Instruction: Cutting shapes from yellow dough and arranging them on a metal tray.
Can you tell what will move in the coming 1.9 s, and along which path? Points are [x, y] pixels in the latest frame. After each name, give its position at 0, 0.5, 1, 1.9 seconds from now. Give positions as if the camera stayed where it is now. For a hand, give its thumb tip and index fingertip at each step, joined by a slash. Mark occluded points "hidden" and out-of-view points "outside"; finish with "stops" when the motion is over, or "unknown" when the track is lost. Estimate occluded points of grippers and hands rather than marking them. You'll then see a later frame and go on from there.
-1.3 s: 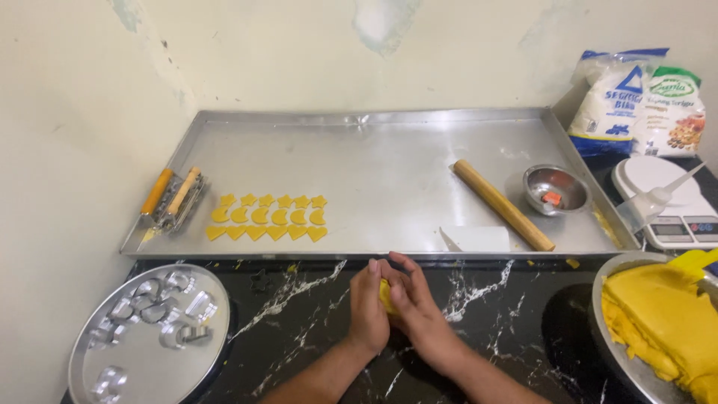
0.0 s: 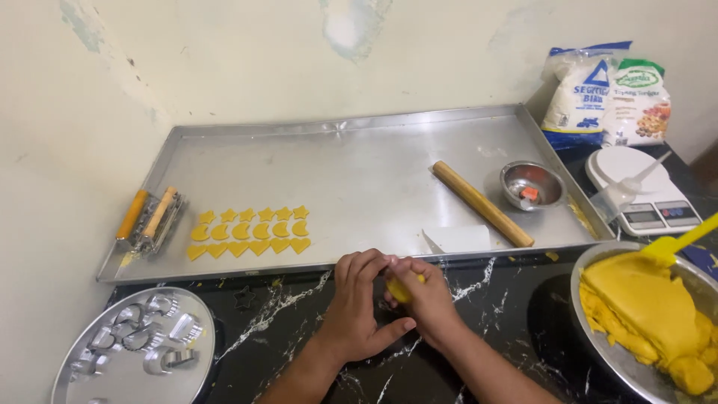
small ball of yellow dough: [403, 287] [392, 290] [383, 292] [397, 303]
left hand: [415, 323]/[387, 261] [417, 310]/[399, 263] [398, 289]/[385, 255] [407, 272]/[412, 266]
right hand: [391, 263]/[383, 272] [420, 258]/[380, 261] [438, 263]/[413, 237] [415, 299]/[420, 231]

